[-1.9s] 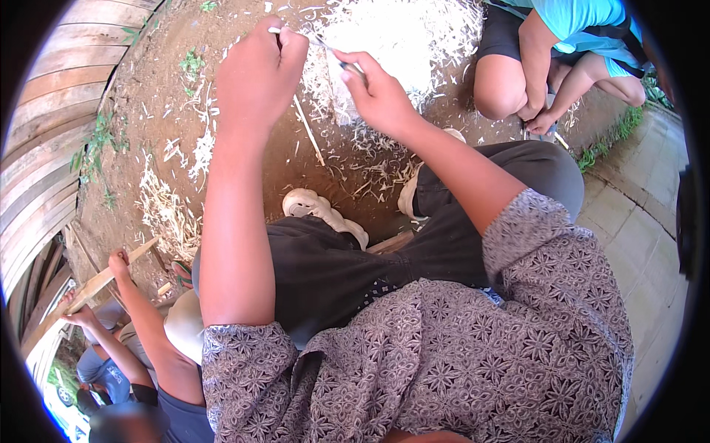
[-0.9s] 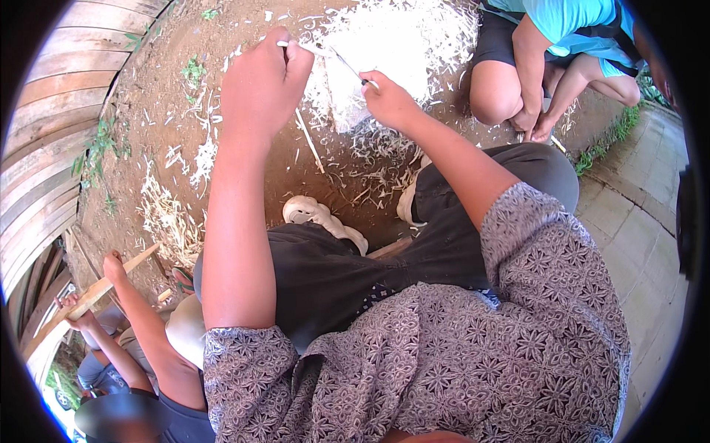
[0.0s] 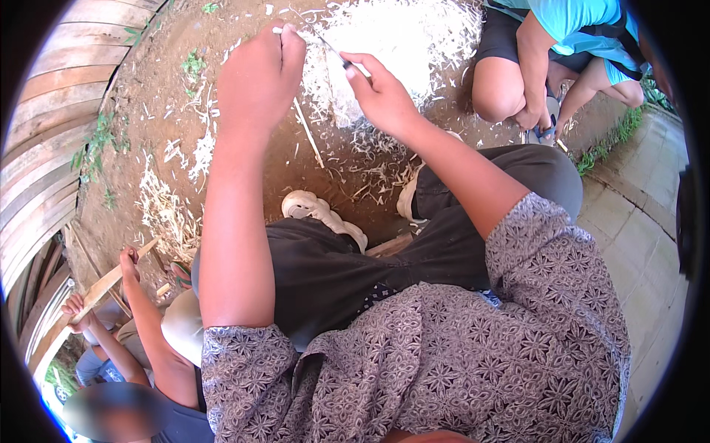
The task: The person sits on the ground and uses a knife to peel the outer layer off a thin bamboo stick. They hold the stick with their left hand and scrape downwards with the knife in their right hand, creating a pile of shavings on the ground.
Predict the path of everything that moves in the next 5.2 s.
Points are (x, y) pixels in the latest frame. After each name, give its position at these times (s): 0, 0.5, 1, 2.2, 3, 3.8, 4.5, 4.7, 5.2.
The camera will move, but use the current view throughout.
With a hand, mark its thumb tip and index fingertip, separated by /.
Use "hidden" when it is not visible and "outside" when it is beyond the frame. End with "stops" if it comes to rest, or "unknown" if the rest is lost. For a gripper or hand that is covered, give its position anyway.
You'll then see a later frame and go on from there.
curved knife with wooden handle: (341, 59) (357, 69) (353, 69) (335, 58) (334, 60) (346, 61) (355, 62) (353, 57) (346, 57)
left hand: (295, 29)/(288, 47) (292, 28)/(284, 49) (285, 28)/(278, 49) (282, 24)/(278, 43) (271, 32)/(267, 50) (297, 28)/(293, 50) (293, 30)/(289, 58) (290, 28)/(285, 58) (287, 23)/(276, 49)
right hand: (351, 74)/(346, 61) (363, 80)/(361, 71) (360, 85)/(362, 68) (349, 78)/(343, 50) (352, 82)/(343, 55) (372, 82)/(367, 64) (369, 85)/(362, 61) (365, 84)/(359, 61) (357, 82)/(353, 56)

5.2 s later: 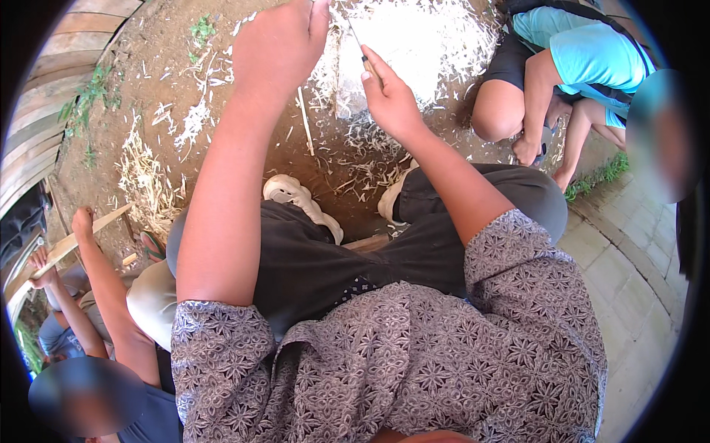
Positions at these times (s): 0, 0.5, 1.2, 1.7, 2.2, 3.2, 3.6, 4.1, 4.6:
curved knife with wooden handle: (361, 50) (355, 43) (370, 59) (372, 62) (363, 54) (364, 55) (372, 52) (361, 30) (369, 39)
thin pale bamboo stick: (341, 20) (336, 22) (345, 27) (346, 29) (335, 32) (337, 20) (335, 17) (326, 28) (335, 19)
left hand: (317, 4)/(298, 27) (314, 3)/(296, 26) (320, 4)/(300, 30) (321, 6)/(298, 31) (320, 1)/(298, 28) (316, 5)/(304, 2) (315, 8)/(310, 0) (303, 2)/(293, 3) (304, 3)/outside
right hand: (367, 76)/(367, 51) (366, 74)/(364, 49) (368, 75)/(370, 49) (372, 79)/(374, 59) (366, 75)/(369, 49) (374, 76)/(369, 63) (381, 66)/(375, 59) (375, 53)/(369, 35) (376, 58)/(375, 42)

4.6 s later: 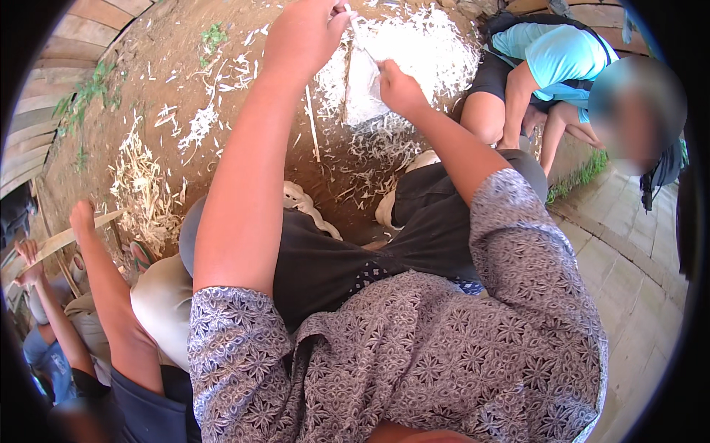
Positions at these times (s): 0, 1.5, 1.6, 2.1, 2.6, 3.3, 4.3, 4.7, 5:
curved knife with wooden handle: (372, 58) (404, 36) (398, 44) (378, 32) (438, 28) (407, 32) (395, 49) (400, 63) (407, 54)
thin pale bamboo stick: (359, 34) (359, 38) (357, 41) (345, 60) (388, 56) (375, 40) (396, 46) (399, 51) (400, 52)
left hand: (336, 18)/(329, 15) (341, 17)/(342, 16) (336, 15)/(334, 14) outside (386, 79)/(381, 53) (350, 28)/(362, 19) (389, 26)/(382, 25) (389, 24)/(378, 19) (387, 21)/(377, 21)
right hand: (377, 74)/(376, 60) (407, 50)/(404, 42) (398, 59)/(399, 50) (368, 70)/(364, 54) (410, 40)/(412, 36) (397, 49)/(394, 57) (405, 77)/(399, 63) (403, 80)/(400, 65) (414, 74)/(408, 56)

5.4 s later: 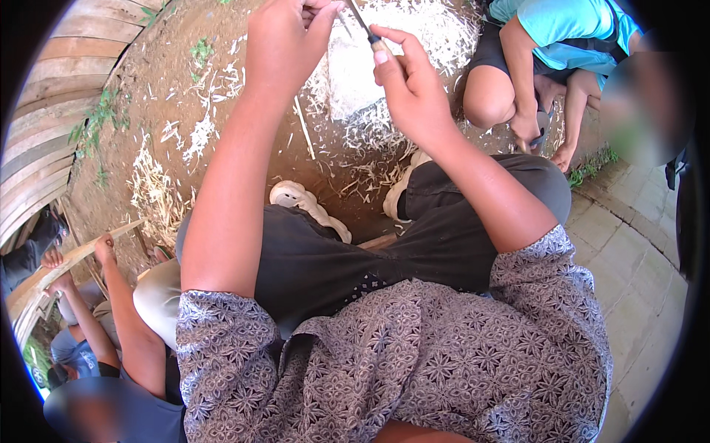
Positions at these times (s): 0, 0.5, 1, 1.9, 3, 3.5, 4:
curved knife with wooden handle: (367, 30) (365, 46) (359, 51) (305, 36) (365, 51) (325, 44) (336, 35)
thin pale bamboo stick: (355, 35) (351, 33) (342, 30) (315, 47) (343, 31) (330, 46) (329, 26)
left hand: (333, 4)/(319, 10) (334, 6)/(320, 8) (318, 17)/(309, 12) (295, 34)/(280, 54) (320, 26)/(301, 45) (311, 28)/(295, 48) (309, 22)/(292, 42)
right hand: (379, 56)/(374, 35) (376, 67)/(374, 53) (369, 66)/(369, 58) (320, 57)/(318, 53) (365, 69)/(366, 67) (337, 64)/(337, 58) (349, 54)/(347, 51)

